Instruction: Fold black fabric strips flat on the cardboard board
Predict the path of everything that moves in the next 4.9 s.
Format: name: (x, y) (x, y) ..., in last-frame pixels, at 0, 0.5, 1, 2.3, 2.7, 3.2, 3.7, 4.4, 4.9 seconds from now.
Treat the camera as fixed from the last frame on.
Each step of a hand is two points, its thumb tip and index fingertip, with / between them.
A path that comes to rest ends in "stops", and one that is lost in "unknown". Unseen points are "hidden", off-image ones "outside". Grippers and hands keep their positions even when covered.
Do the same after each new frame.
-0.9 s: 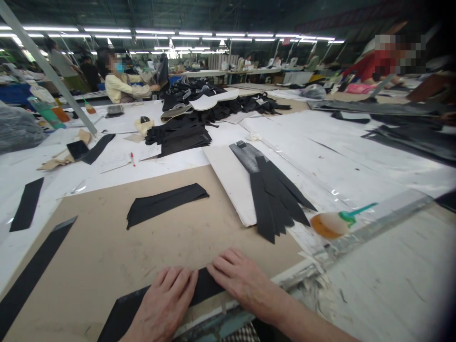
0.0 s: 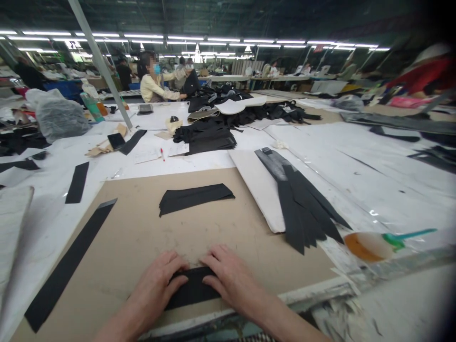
left hand: (185, 276)/(189, 275) (180, 284)/(189, 278) (175, 292)/(191, 277) (146, 283)/(155, 280) (143, 288)/(155, 274) (151, 278)/(155, 267) (148, 286)/(155, 274) (141, 296)/(155, 287) (141, 301)/(153, 281)
right hand: (208, 280)/(203, 268) (205, 289)/(197, 276) (229, 277)/(229, 275) (172, 284)/(162, 280) (171, 283)/(162, 280) (171, 284)/(162, 280) (171, 283)/(163, 281) (171, 297)/(161, 285) (206, 283)/(189, 273)

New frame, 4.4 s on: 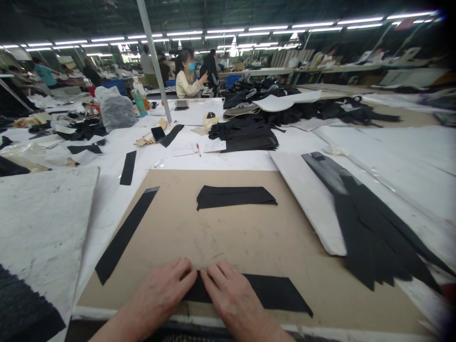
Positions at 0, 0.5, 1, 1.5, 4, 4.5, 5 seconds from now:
folded black fabric strip: (239, 291) (233, 290) (236, 290) (237, 290) (235, 196) stops
black fabric strip with gray glued edge: hidden hidden hidden hidden outside hidden (213, 299)
left hand: (183, 282)/(195, 278) (185, 287)/(195, 271) (216, 284)/(223, 273) (202, 285)/(207, 268) outside unknown
right hand: (210, 291)/(202, 277) (248, 290)/(230, 274) (265, 293)/(248, 275) (296, 292)/(288, 282) unknown

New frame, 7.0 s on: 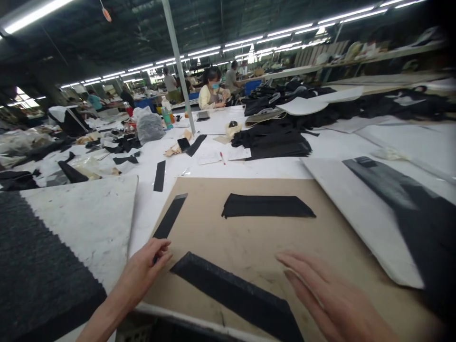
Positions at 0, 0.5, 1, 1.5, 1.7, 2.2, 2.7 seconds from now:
black fabric strip with gray glued edge: (235, 295) (227, 291) (259, 300) (254, 301) (244, 294) stops
flat black strip with angled ends: (170, 219) (170, 219) (170, 219) (170, 219) (170, 219) (161, 236) (159, 237)
left hand: (168, 252)/(169, 243) (188, 299)/(200, 285) (226, 328)/(235, 317) (193, 297)/(198, 279) (162, 245)/(161, 235) (158, 230)/(159, 234) (155, 228)/(155, 232)

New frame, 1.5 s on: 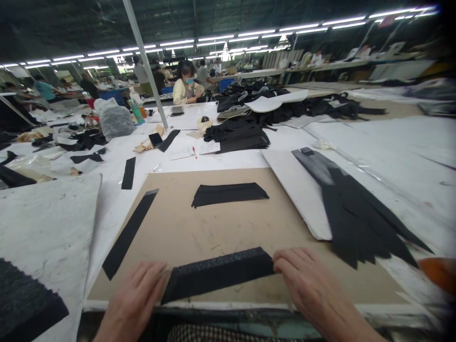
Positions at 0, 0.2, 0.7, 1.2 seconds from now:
black fabric strip with gray glued edge: (217, 274) (208, 269) stops
left hand: (158, 280)/(164, 263) (128, 240)/(128, 230) (125, 226)/(127, 230) (121, 225)/(121, 228)
right hand: (286, 267)/(275, 274) (254, 252)/(240, 251) (172, 227)/(169, 231) (150, 220)/(142, 216)

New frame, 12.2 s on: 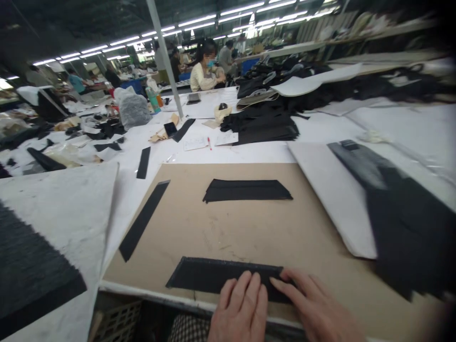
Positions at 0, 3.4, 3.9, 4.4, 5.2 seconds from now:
black fabric strip with gray glued edge: (232, 276) (222, 274) (220, 275) stops
flat black strip with angled ends: (232, 280) (224, 279) (221, 280) stops
left hand: (283, 338)/(265, 291) (269, 311)/(271, 288) (270, 312)/(270, 288) unknown
right hand: (303, 305)/(271, 282) (309, 314)/(288, 293) (291, 300)/(285, 274) (290, 296)/(282, 270) (309, 324)/(296, 295)

